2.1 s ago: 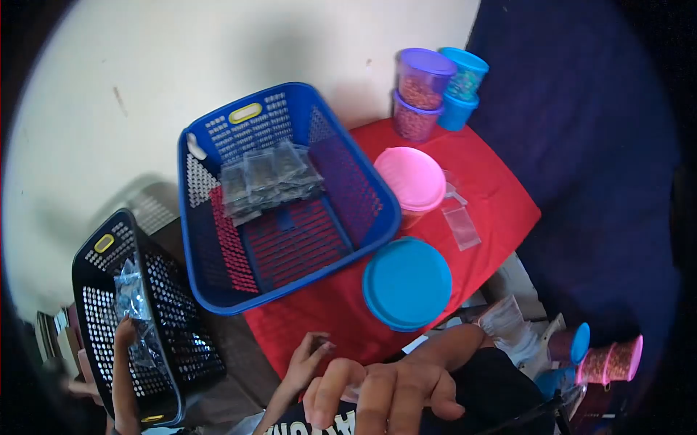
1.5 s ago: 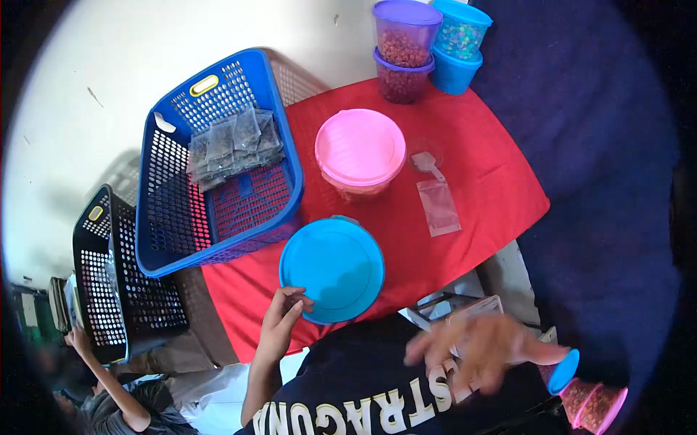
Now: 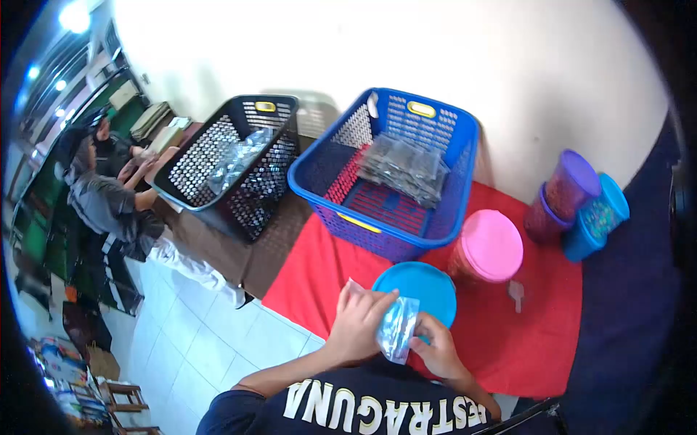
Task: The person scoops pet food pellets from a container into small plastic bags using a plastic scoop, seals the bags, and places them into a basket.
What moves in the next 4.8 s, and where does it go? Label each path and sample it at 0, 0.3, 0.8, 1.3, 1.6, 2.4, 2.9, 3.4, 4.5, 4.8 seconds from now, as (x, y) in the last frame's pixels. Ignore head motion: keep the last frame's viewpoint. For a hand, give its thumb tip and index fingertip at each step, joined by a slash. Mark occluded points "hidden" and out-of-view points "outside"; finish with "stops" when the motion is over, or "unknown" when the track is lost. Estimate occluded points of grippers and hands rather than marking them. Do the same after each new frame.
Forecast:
small clear zip bag: (394, 325) (392, 324) (392, 325) (403, 341) (397, 339) (342, 294) (353, 302) (350, 306) (375, 306) (379, 305)
large round blue lid: (418, 294) (418, 294) (418, 294) (418, 294) (418, 294) (439, 301) (497, 243) stops
clear plastic scoop: (516, 294) (516, 294) (516, 294) (516, 294) (516, 294) (516, 294) (516, 294) (516, 293) (436, 298) (426, 291)
left hand: (392, 328)/(389, 287) (387, 345)/(383, 296) (386, 347)/(389, 302) (393, 362)/(403, 321) (389, 355)/(394, 325) (364, 306)/(340, 271) (373, 319)/(353, 278) (365, 306)/(355, 288) (388, 312)/(384, 286) (388, 307)/(386, 284)
right hand: (411, 338)/(410, 329) (393, 336)/(391, 333) (390, 334)/(385, 329) (388, 345)/(391, 349) (403, 334)/(407, 348) (436, 347)/(443, 343) (486, 275)/(491, 271) (523, 304)/(527, 314) (449, 313)/(450, 310) (430, 305)/(434, 302)

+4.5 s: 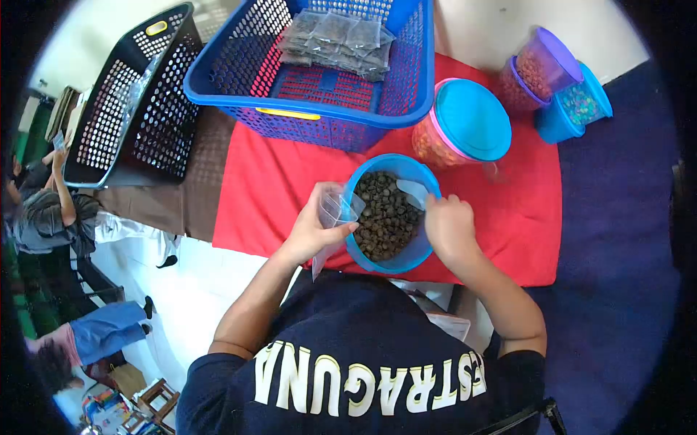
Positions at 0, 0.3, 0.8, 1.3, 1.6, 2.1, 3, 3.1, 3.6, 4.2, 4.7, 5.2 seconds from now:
small clear zip bag: (337, 214) (336, 208) (330, 206) (324, 221) (323, 215) (346, 224) (362, 222) stops
clear plastic scoop: (414, 192) (399, 185) (373, 211) (376, 207) (394, 202) (414, 209) (407, 210) (406, 208) (399, 211) stops
left hand: (356, 227)/(342, 190) (355, 221)/(343, 186) (348, 223)/(333, 187) (344, 235)/(323, 201) (345, 231)/(311, 194) (364, 241)/(335, 199) (376, 241)/(360, 194) (377, 242)/(361, 193) (374, 241)/(361, 193) (368, 241)/(359, 192) stops
right hand: (433, 210)/(434, 205) (406, 200)/(410, 196) (382, 215)/(387, 215) (394, 215)/(395, 218) (421, 216)/(418, 223) (450, 213)/(449, 216) (460, 192)/(454, 202) (459, 191)/(454, 201) (453, 193)/(447, 203) (453, 193)/(449, 203) (449, 190)/(446, 200) (445, 191)/(443, 201)

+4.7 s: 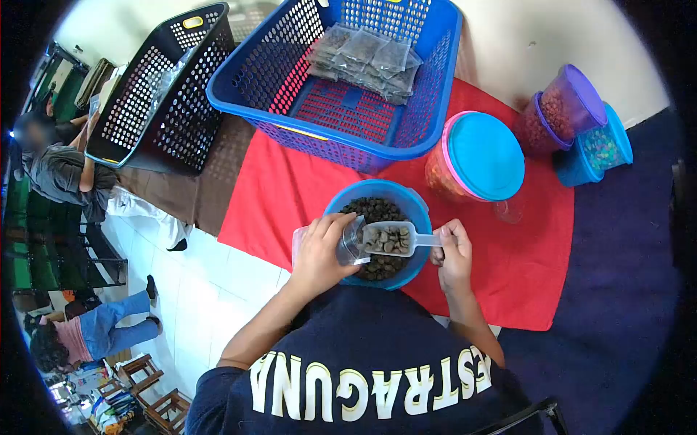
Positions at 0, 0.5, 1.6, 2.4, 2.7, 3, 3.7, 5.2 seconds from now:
small clear zip bag: (350, 243) (352, 244) (335, 248) (350, 265) (347, 267) (361, 273) (297, 259) (355, 270)
clear plastic scoop: (393, 239) (392, 238) (412, 234) (401, 254) (396, 257) (382, 284) (510, 255) (446, 289)
left hand: (356, 263)/(354, 216) (356, 263)/(356, 216) (355, 268)/(335, 218) (360, 283)/(356, 239) (360, 282)/(353, 239) (371, 289)/(365, 243) (313, 259)/(288, 216) (363, 292)/(358, 243)
right hand: (445, 226)/(440, 236) (441, 227)/(438, 236) (469, 227)/(461, 236) (464, 240)/(460, 251) (459, 239)/(456, 251) (409, 295)/(413, 293) (557, 253)/(549, 260) (407, 283)/(422, 268)

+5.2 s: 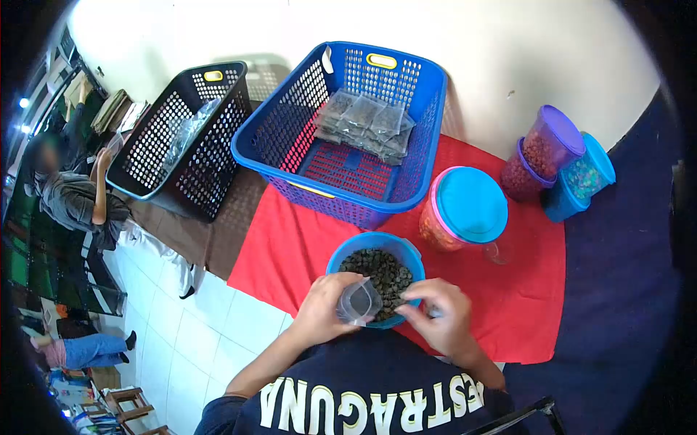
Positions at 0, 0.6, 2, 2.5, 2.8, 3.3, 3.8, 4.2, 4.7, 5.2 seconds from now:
small clear zip bag: (357, 302) (287, 287) (354, 299) (353, 304) (357, 306) (309, 301) (330, 297) (321, 290) stops
clear plastic scoop: (431, 310) (395, 286) (402, 292) (384, 311) (383, 323) (428, 330) (486, 292) (520, 267) (502, 254) (512, 259)
left hand: (364, 322)/(359, 279) (275, 283)/(281, 252) (356, 313)/(350, 279) (362, 318)/(354, 284) (364, 320)/(356, 285) (293, 300)/(306, 254) (335, 292)/(329, 262) (323, 288)/(319, 259) (329, 291)/(321, 262) (332, 297)/(322, 268)
right hand: (400, 308)/(410, 294) (428, 271)/(420, 288) (473, 249)/(463, 268) (463, 252)/(450, 274) (453, 266)/(436, 289) (506, 315)/(474, 325) (528, 290)/(511, 297) (544, 270)/(536, 277) (530, 261)/(527, 263) (494, 226)/(500, 231)

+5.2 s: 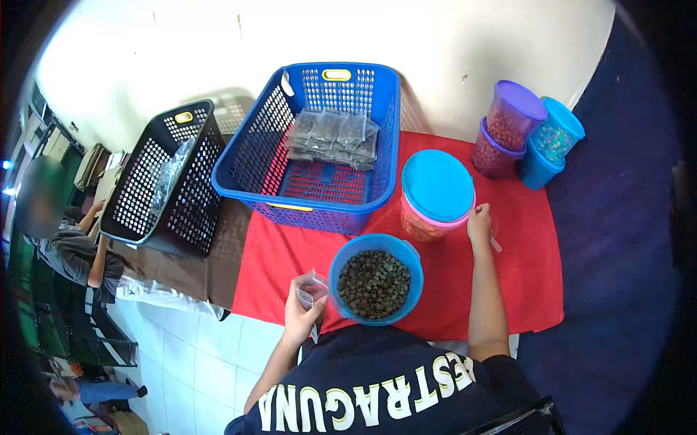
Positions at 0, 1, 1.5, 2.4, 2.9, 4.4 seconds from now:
small clear zip bag: (311, 293) (311, 284) (308, 288) (363, 297) (367, 294) (359, 286)
large round blue lid: (439, 185) (379, 279) (375, 276) (376, 270) stops
left hand: (327, 299)/(312, 275) (328, 292)/(307, 266) (323, 299)/(303, 272) (345, 287)/(341, 283) (357, 280)/(353, 277) (326, 270)/(330, 267)
right hand: (471, 205)/(478, 209) (424, 271)/(431, 271) (413, 265)/(424, 257) (384, 284)/(384, 280) (388, 274)/(388, 274) (363, 309)/(358, 284)

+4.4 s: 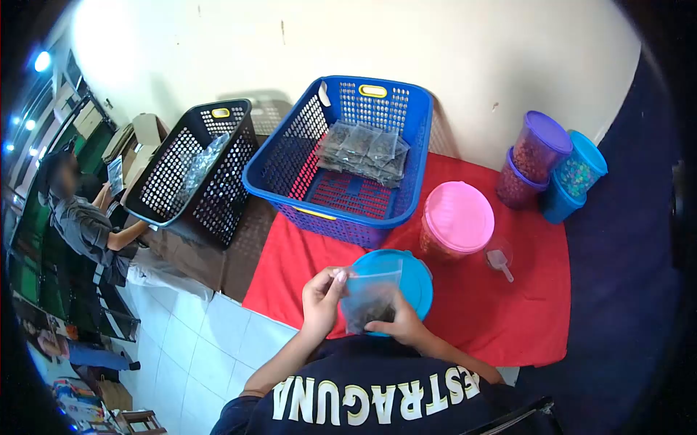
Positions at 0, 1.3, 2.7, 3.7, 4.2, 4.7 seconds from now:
small clear zip bag: (371, 297) (394, 131) (361, 131) hidden hidden hidden
left hand: (343, 277)/(347, 275) (271, 300)/(261, 288) (277, 261)/(281, 255) (429, 352)/(433, 352) (443, 357)/(445, 357) (445, 353)/(447, 353)
right hand: (372, 319)/(370, 295) (397, 156)/(402, 162) (482, 288)/(475, 287) (451, 399)/(455, 401) (453, 397)/(459, 406) (451, 409)/(456, 415)

